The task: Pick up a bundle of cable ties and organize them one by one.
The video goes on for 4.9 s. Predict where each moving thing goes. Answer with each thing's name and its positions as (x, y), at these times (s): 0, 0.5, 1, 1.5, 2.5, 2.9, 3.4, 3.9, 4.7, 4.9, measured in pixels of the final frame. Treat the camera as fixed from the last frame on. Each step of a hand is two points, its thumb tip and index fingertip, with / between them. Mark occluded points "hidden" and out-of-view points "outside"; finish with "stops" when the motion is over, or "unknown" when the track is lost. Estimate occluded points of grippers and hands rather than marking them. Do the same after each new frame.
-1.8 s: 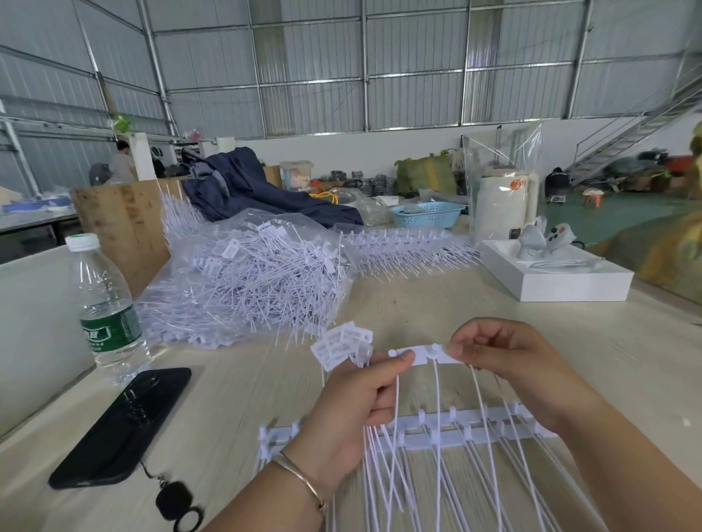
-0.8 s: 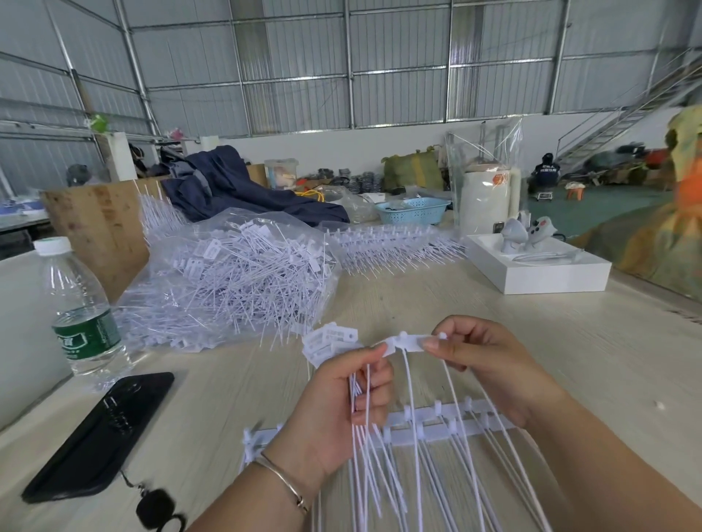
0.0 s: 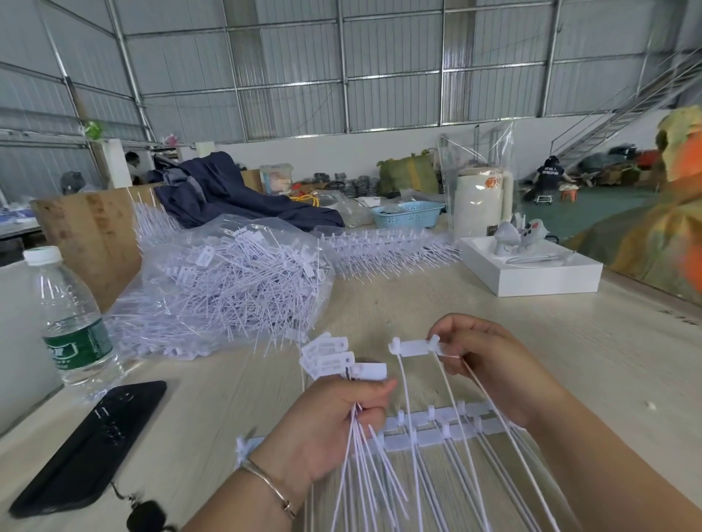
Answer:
bundle of white cable ties: (333, 360) (321, 357) (319, 354) (331, 357) (320, 356) (328, 353) (321, 357) (329, 354) stops
short strip of white cable ties: (417, 349) (403, 373) (404, 360) (403, 367) (400, 361) (455, 391) (407, 355) stops
left hand: (399, 391)/(379, 383) (369, 340)/(358, 385) (392, 366)/(380, 379) (396, 368)/(395, 380) (387, 363)/(368, 378) (385, 384)/(361, 382) (351, 338)/(369, 371) (391, 368)/(378, 384) (400, 364)/(374, 378) (395, 365)/(364, 379)
right hand: (440, 352)/(429, 351) (422, 370)/(410, 366) (417, 361)/(409, 353) (402, 371)/(402, 372) (414, 358)/(406, 353) (455, 377)/(447, 373) (426, 356)/(415, 345) (417, 356)/(417, 350) (410, 350)/(405, 370) (420, 345)/(424, 354)

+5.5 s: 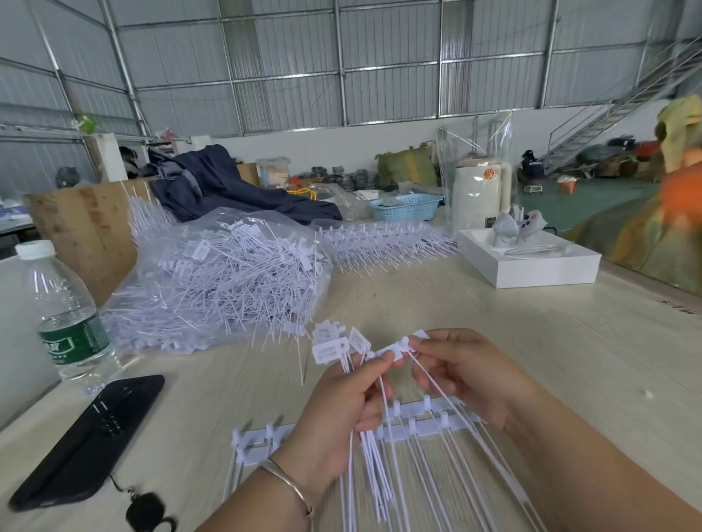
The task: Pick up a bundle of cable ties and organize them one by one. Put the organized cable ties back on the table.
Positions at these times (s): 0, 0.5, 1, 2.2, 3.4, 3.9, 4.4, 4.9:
bundle of white cable ties: (337, 347) (351, 341) (324, 341) (334, 313) hidden hidden hidden hidden
short strip of white cable ties: (403, 349) (417, 372) (430, 323) hidden hidden hidden hidden hidden
left hand: (394, 355)/(403, 365) (402, 385)/(374, 393) (382, 353)/(362, 370) (388, 334)/(389, 348) (215, 271)/(226, 266) (218, 257)/(221, 248) (217, 251)/(211, 239) (357, 379)/(361, 387)
right hand: (405, 341)/(401, 358) (420, 367)/(430, 382) (424, 328)/(427, 328) (381, 387)/(370, 404) (370, 395)/(367, 402) (367, 395)/(365, 399) (379, 393)/(375, 388) (406, 415)/(404, 400)

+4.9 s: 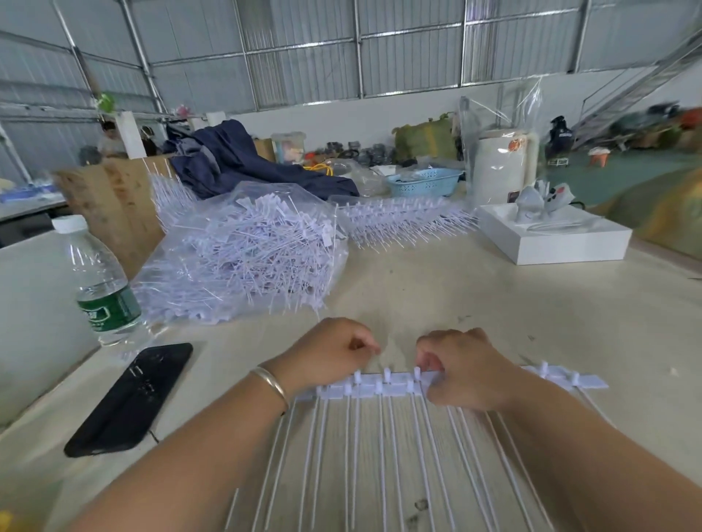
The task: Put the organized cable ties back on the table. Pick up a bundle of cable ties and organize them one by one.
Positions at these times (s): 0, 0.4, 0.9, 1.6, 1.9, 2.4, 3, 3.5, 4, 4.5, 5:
long strip of white cable ties: (401, 380) (423, 347) (433, 333) (429, 314) (440, 325) (427, 330) (411, 326) (411, 327) (404, 317) (402, 323) (408, 317)
left hand: (375, 351)/(379, 358) (359, 348)/(354, 350) (400, 384)/(372, 362) (379, 321)/(347, 317) (367, 329)/(346, 334) (401, 327)/(396, 320) (376, 318)/(382, 316) (374, 324)/(373, 325) (381, 317)/(385, 315) (397, 317)/(417, 331) (376, 312)/(370, 314)
right hand: (423, 385)/(421, 371) (456, 335)/(439, 331) (472, 318)/(457, 305) (451, 321)/(454, 305) (444, 310)/(458, 295) (401, 322)/(397, 324) (402, 319)/(429, 338) (409, 319)/(442, 339) (408, 315)/(419, 343) (399, 328)/(417, 355) (406, 314)/(437, 332)

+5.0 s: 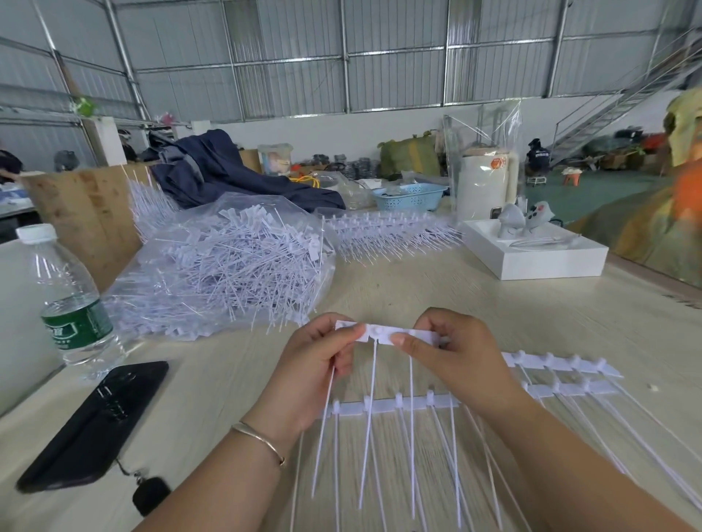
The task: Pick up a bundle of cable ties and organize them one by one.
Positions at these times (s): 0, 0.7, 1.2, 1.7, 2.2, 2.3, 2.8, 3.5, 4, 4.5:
long strip of white cable ties: (396, 335) (392, 347) (418, 340) (412, 344) (390, 337) (392, 341) (393, 329) (408, 335) (403, 345) (397, 337)
small bundle of white cable ties: hidden hidden (313, 330) (343, 340) (334, 333) (338, 339) (347, 340) (324, 339) (335, 343) (329, 343)
left hand: (363, 330)/(357, 332) (369, 342)/(366, 347) (354, 355)/(323, 340) (387, 345)/(383, 347) (379, 337)/(368, 341) (388, 341)/(369, 344) (386, 317)/(402, 359) (376, 367)/(351, 346) (393, 354)/(384, 354) (384, 336)/(377, 351)
right hand: (394, 332)/(425, 351) (398, 343)/(400, 345) (421, 333)/(425, 339) (414, 346)/(409, 350) (395, 332)/(429, 350) (394, 339)/(419, 353) (398, 327)/(426, 349) (423, 332)/(424, 333) (412, 340)/(421, 346) (402, 336)/(425, 346)

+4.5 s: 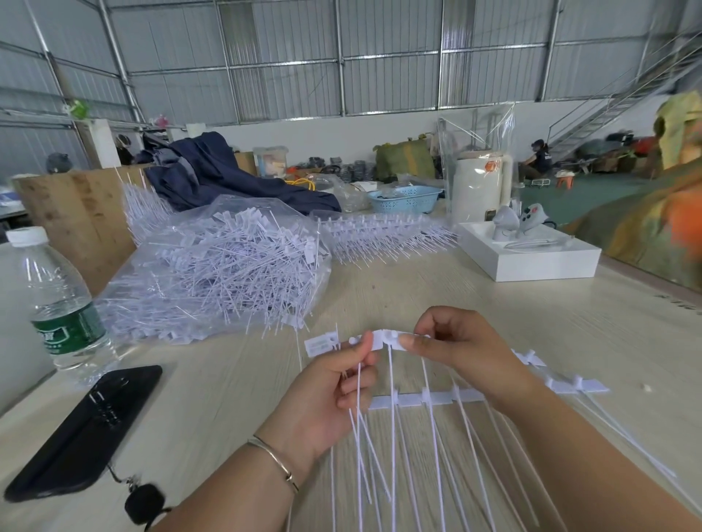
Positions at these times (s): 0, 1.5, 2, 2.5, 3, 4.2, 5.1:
small bundle of white cable ties: (325, 346) (324, 341) (312, 332) (335, 337) (335, 335) (331, 344) (342, 341)
left hand: (380, 339)/(373, 354) (362, 326)/(359, 354) (373, 334)/(370, 342) (388, 337)/(373, 354) (379, 321)/(365, 355) (390, 351)/(373, 358) (395, 342)/(381, 359)
right hand: (397, 338)/(421, 348) (421, 332)/(422, 333) (402, 333)/(411, 338) (394, 341)/(401, 336) (398, 329)/(408, 328) (400, 343)/(397, 341) (398, 347)/(406, 346)

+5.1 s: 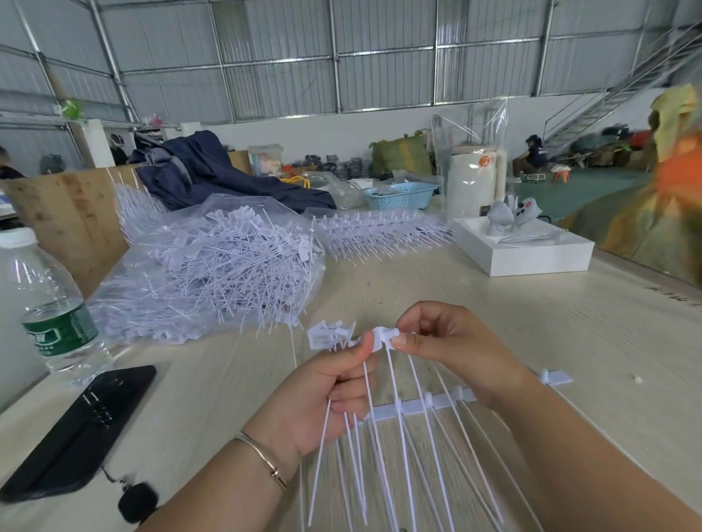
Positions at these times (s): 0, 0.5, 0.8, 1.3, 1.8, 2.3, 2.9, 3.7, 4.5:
long strip of white cable ties: (386, 337) (385, 330) (390, 334) (400, 336) (382, 328) (386, 336) (385, 326) (398, 357) (382, 343)
small bundle of white cable ties: (332, 337) (327, 334) (331, 334) (334, 334) (323, 331) (335, 335) (325, 331) (325, 329) (313, 327)
left hand: (385, 337)/(372, 355) (385, 339)/(351, 363) (375, 335)/(358, 353) (389, 352)/(389, 350) (373, 329)/(359, 342) (385, 340)/(362, 356) (380, 323)/(362, 346) (379, 369)/(349, 359) (363, 317)/(356, 344)
right hand: (389, 342)/(397, 341) (395, 327)/(405, 334) (394, 332)/(403, 335) (383, 339)/(402, 331) (388, 328)/(401, 332) (391, 341)/(401, 345) (391, 326)/(408, 332) (409, 345)/(405, 342) (402, 336)/(400, 337)

